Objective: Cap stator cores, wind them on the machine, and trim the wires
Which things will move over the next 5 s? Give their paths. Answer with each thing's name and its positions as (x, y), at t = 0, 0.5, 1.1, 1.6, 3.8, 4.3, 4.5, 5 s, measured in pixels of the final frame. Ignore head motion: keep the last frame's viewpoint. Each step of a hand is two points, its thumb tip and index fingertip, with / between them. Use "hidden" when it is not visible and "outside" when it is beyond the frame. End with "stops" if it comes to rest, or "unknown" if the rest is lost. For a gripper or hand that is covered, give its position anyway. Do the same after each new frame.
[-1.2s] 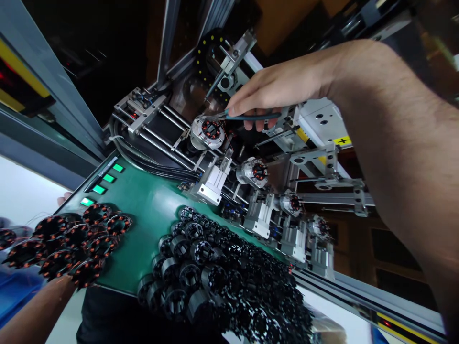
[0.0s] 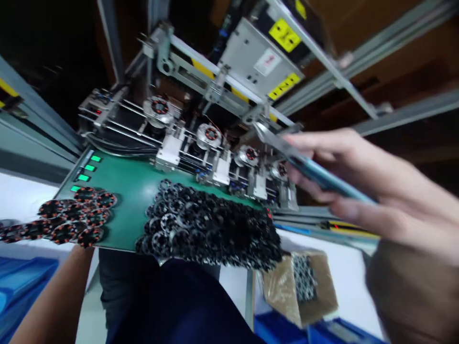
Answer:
blue-handled wire cutters: (305, 162) (290, 263) (273, 248) stops
copper-wound stator: (159, 106) (159, 106) (159, 106) (163, 108) hidden (117, 173) stops
copper-wound stator: (211, 134) (211, 134) (211, 134) (210, 133) hidden (129, 182) stops
copper-wound stator: (250, 154) (250, 154) (250, 154) hidden hidden hidden hidden (102, 258)
copper-wound stator: (282, 169) (282, 169) (282, 169) (282, 169) (286, 158) (292, 158) (295, 158) (129, 210)
right hand: (256, 151)/(242, 126) (292, 288)/(298, 257) (270, 263)/(278, 237) (231, 148)/(228, 127) (282, 158)/(281, 158) unknown

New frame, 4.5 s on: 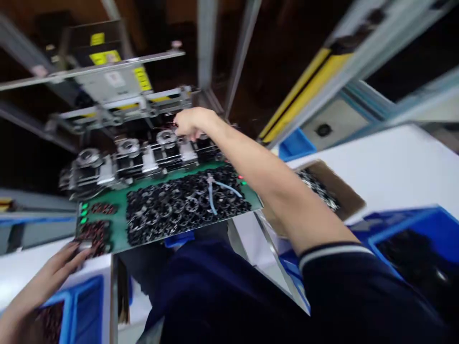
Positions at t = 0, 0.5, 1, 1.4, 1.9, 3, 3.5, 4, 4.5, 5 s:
copper-wound stator: hidden (113, 261) (117, 236) stops
copper-wound stator: (178, 125) (115, 226) (117, 222) stops
unwound stator core with black caps: hidden hidden hidden (155, 212) (137, 163) (110, 215) (116, 232) (123, 208) (132, 166) (144, 162)
unwound stator core with black caps: hidden hidden hidden (136, 229) (75, 183) (73, 229) (78, 252) (101, 217) (98, 177) (100, 177)
right hand: (178, 136)/(183, 138) (113, 239)/(113, 231) (146, 209)/(144, 203) (158, 226)/(155, 224) (135, 176)/(133, 156) (92, 220)/(132, 201) (93, 245)/(119, 207) (106, 207)/(123, 193) (123, 175)/(133, 156) (134, 169)/(146, 157)

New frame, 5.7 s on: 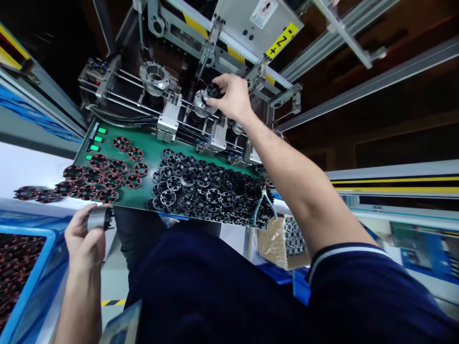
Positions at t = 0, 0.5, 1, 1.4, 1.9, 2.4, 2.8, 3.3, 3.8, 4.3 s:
unwound stator core with black caps: (100, 219) (88, 194) (129, 199) (156, 111) (156, 69) stops
unwound stator core with black caps: hidden hidden hidden hidden hidden hidden hidden (214, 175) (271, 148) (285, 161)
unwound stator core with black caps: hidden hidden hidden hidden hidden hidden hidden (186, 174) (227, 129) (243, 141)
left hand: (103, 219)/(94, 204) (95, 193)/(81, 188) (117, 204)/(134, 189) (132, 220)/(136, 209) (138, 222)/(147, 223) (140, 225)/(147, 222) (154, 208)/(148, 215) (193, 184)/(187, 180) (236, 141)/(225, 119) (260, 146)/(237, 126)
right hand: (206, 102)/(208, 85) (199, 113)/(201, 90) (129, 227)/(116, 186) (149, 129)/(154, 104) (153, 82)/(152, 64) (157, 110)/(152, 72) (202, 185)/(198, 169) (205, 182)/(204, 165) (263, 148)/(269, 138) (296, 161)/(278, 152)

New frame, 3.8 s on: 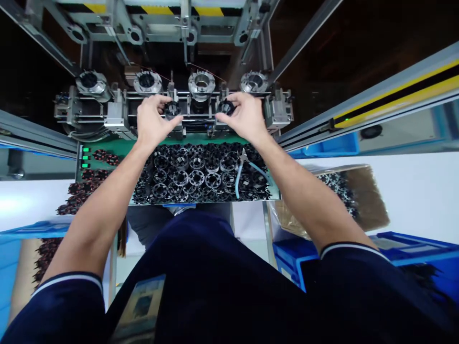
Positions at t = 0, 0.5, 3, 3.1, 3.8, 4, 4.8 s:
unwound stator core with black caps: (227, 108) (223, 120) (230, 104) (239, 93) (260, 74) (259, 76) (255, 81)
unwound stator core with black caps: (171, 110) (173, 117) (168, 112) (169, 113) (109, 205) (113, 202) (147, 169)
left hand: (185, 118)/(167, 100) (181, 116)/(167, 104) (182, 121)/(169, 106) (187, 128)/(170, 106) (112, 207)/(109, 196) (114, 204)/(110, 196) (150, 160)/(169, 158)
right hand: (213, 113)/(224, 98) (219, 117)/(221, 111) (221, 119)/(228, 97) (230, 107)/(243, 84) (254, 91)/(257, 66) (258, 92)/(254, 71) (149, 194)/(138, 159)

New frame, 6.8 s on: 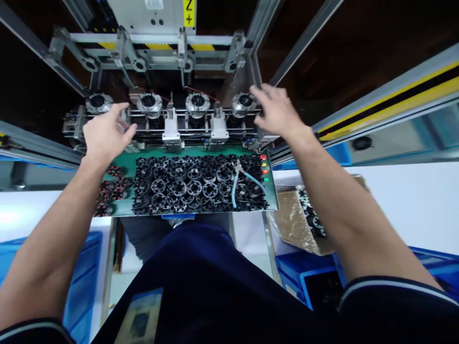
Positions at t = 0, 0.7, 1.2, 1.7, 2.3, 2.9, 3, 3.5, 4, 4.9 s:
blue-handled wire cutters: (241, 177) (241, 177) (241, 177) (241, 176) (252, 223) (158, 246) (153, 245) (135, 255) (156, 247) (154, 267)
copper-wound stator: (119, 194) (113, 192) (89, 201) (121, 243) (144, 249) (151, 259) (151, 258) (139, 261) (147, 247) (143, 249)
left hand: (135, 127)/(124, 111) (124, 200)/(119, 203) (105, 205)/(95, 193) (130, 257)/(123, 250) (152, 266)/(134, 268) (157, 269)/(140, 273) (155, 268)/(140, 272) (116, 292)/(130, 276) (128, 267)/(138, 261) (130, 267)/(136, 259)
right hand: (253, 121)/(254, 93) (263, 182)/(264, 176) (268, 189)/(264, 175) (259, 176)/(256, 173) (258, 222)/(259, 198) (135, 269)/(145, 261) (135, 269)/(147, 263) (140, 280)/(154, 276) (154, 264)/(161, 263) (157, 274)/(149, 274)

